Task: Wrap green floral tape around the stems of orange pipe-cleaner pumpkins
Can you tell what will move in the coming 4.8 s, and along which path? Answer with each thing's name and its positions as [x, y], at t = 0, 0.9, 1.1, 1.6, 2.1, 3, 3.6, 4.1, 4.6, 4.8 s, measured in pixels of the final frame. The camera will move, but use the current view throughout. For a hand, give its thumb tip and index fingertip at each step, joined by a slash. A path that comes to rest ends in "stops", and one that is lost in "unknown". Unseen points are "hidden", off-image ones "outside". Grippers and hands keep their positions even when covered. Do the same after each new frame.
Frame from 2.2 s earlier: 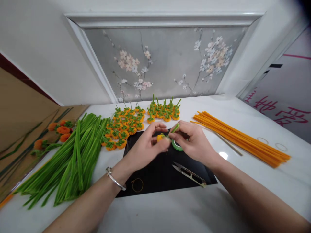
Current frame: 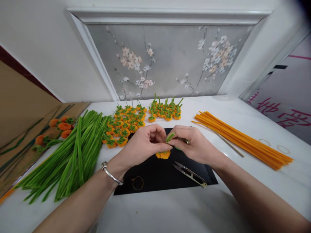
orange pipe-cleaner pumpkin with green stem: [163, 153] [160, 151] [159, 154] [162, 148] [161, 153] [166, 147] [167, 149] [169, 153] [166, 158] [165, 158]
left hand: [172, 148]/[167, 142] [170, 143]/[164, 147] [169, 145]/[164, 149] [172, 140]/[171, 143] [170, 149]/[173, 135] [173, 141]/[169, 129] [176, 142]/[173, 135] [174, 148]/[176, 134] [173, 149]/[173, 136] [171, 146]/[174, 136]
right hand: [171, 141]/[170, 148] [171, 140]/[169, 137] [170, 143]/[165, 135] [171, 139]/[171, 141] [170, 141]/[166, 143] [171, 136]/[170, 139] [172, 136]/[175, 141] [168, 139]/[170, 143] [170, 142]/[170, 146] [170, 140]/[175, 146]

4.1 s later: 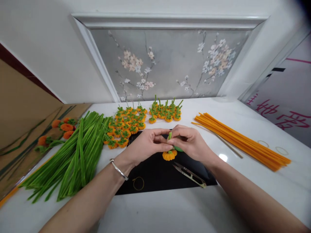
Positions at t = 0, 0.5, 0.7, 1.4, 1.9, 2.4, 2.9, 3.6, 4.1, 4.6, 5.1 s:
orange pipe-cleaner pumpkin with green stem: [169, 154] [166, 159] [165, 158] [162, 159] [165, 155] [165, 151] [160, 153] [161, 152] [160, 154] stops
left hand: [174, 149]/[176, 135] [173, 150]/[173, 137] [171, 147]/[173, 137] [173, 149]/[173, 137] [174, 145]/[173, 139] [172, 142]/[169, 144] [171, 140]/[170, 146] [171, 143]/[168, 148] [172, 142]/[171, 149] [174, 144]/[172, 144] [171, 142]/[169, 146]
right hand: [168, 140]/[170, 144] [170, 142]/[170, 147] [170, 141]/[175, 147] [169, 141]/[169, 145] [170, 141]/[168, 144] [171, 139]/[165, 133] [171, 138]/[172, 140] [172, 138]/[168, 140] [172, 137]/[168, 137] [170, 138]/[171, 142] [172, 137]/[168, 137]

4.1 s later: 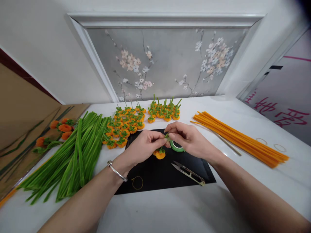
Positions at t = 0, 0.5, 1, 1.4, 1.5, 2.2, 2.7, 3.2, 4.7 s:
orange pipe-cleaner pumpkin with green stem: [159, 153] [159, 155] [158, 155] [157, 156] [156, 156] [154, 159] [155, 161] [155, 161] [160, 159]
right hand: [170, 136]/[167, 136] [169, 137]/[170, 141] [171, 136]/[167, 136] [169, 138]/[166, 136] [168, 139]/[166, 138] [169, 140]/[166, 141] [170, 141]/[166, 141] [170, 139]/[168, 143] [170, 138]/[170, 141]

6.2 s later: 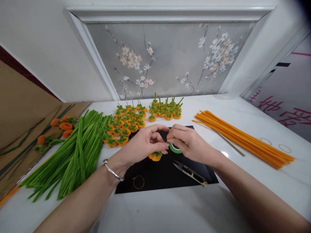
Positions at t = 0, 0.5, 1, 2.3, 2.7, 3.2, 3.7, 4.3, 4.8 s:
orange pipe-cleaner pumpkin with green stem: [155, 156] [157, 159] [156, 159] [164, 169] [157, 172] [154, 168] [156, 169] [151, 161] [152, 163]
metal thread snips: [191, 173] [191, 173] [191, 173] [183, 163] [172, 169] [170, 166] [170, 162] [180, 162] [179, 163]
left hand: [171, 146]/[171, 133] [172, 149]/[175, 135] [171, 145]/[170, 135] [165, 144]/[162, 144] [166, 148]/[161, 147] [166, 149]/[162, 148] [167, 151]/[162, 149] [166, 149]/[165, 140] [164, 146]/[167, 142]
right hand: [171, 139]/[171, 146] [170, 139]/[173, 148] [171, 138]/[172, 142] [178, 163]/[177, 170] [171, 158]/[165, 168] [169, 153]/[164, 165] [171, 151]/[166, 165] [178, 153]/[176, 153] [163, 144]/[170, 150]

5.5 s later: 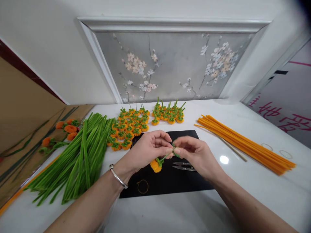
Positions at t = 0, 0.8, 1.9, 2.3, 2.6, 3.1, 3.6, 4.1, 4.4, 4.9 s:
orange pipe-cleaner pumpkin with green stem: [156, 165] [160, 166] [157, 165] [157, 164] [159, 167] [160, 171] [161, 167] [164, 173] [160, 176] [159, 170]
left hand: [175, 150]/[171, 143] [174, 155]/[178, 146] [172, 154]/[177, 150] [173, 151]/[173, 142] [176, 154]/[176, 145] [176, 160]/[177, 151] [178, 152]/[175, 141] [182, 157]/[179, 147] [180, 160]/[179, 149] [178, 156]/[177, 145]
right hand: [174, 149]/[174, 147] [180, 151]/[176, 156] [179, 151]/[180, 157] [183, 144]/[177, 146] [178, 151]/[178, 161] [181, 153]/[182, 161] [188, 138]/[181, 138] [180, 151]/[182, 161] [181, 157]/[179, 165] [179, 151]/[176, 151]

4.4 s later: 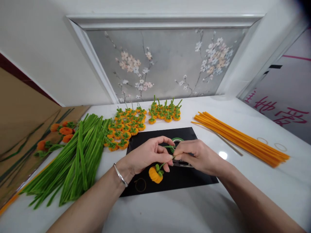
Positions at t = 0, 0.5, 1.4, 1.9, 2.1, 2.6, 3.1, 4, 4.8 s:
orange pipe-cleaner pumpkin with green stem: [156, 174] [155, 169] [144, 139] [132, 143] [130, 144] [131, 141] stops
orange pipe-cleaner pumpkin with green stem: [152, 120] [152, 120] [152, 120] [152, 120] [152, 120] [152, 120] [152, 120] [159, 139] [165, 152]
left hand: [175, 158]/[175, 147] [173, 154]/[173, 143] [168, 148]/[170, 149] [168, 151]/[170, 152] [168, 156]/[171, 151] [164, 146]/[168, 146] [150, 130]/[153, 134] [155, 130]/[161, 130] [174, 146]/[173, 151]
right hand: [177, 154]/[175, 163] [174, 149]/[172, 149] [152, 125]/[151, 129] [134, 131]/[134, 135] [130, 134]/[131, 137] [135, 132]/[133, 130] [157, 117]/[153, 114] [162, 125]/[160, 130] [182, 139]/[178, 137]

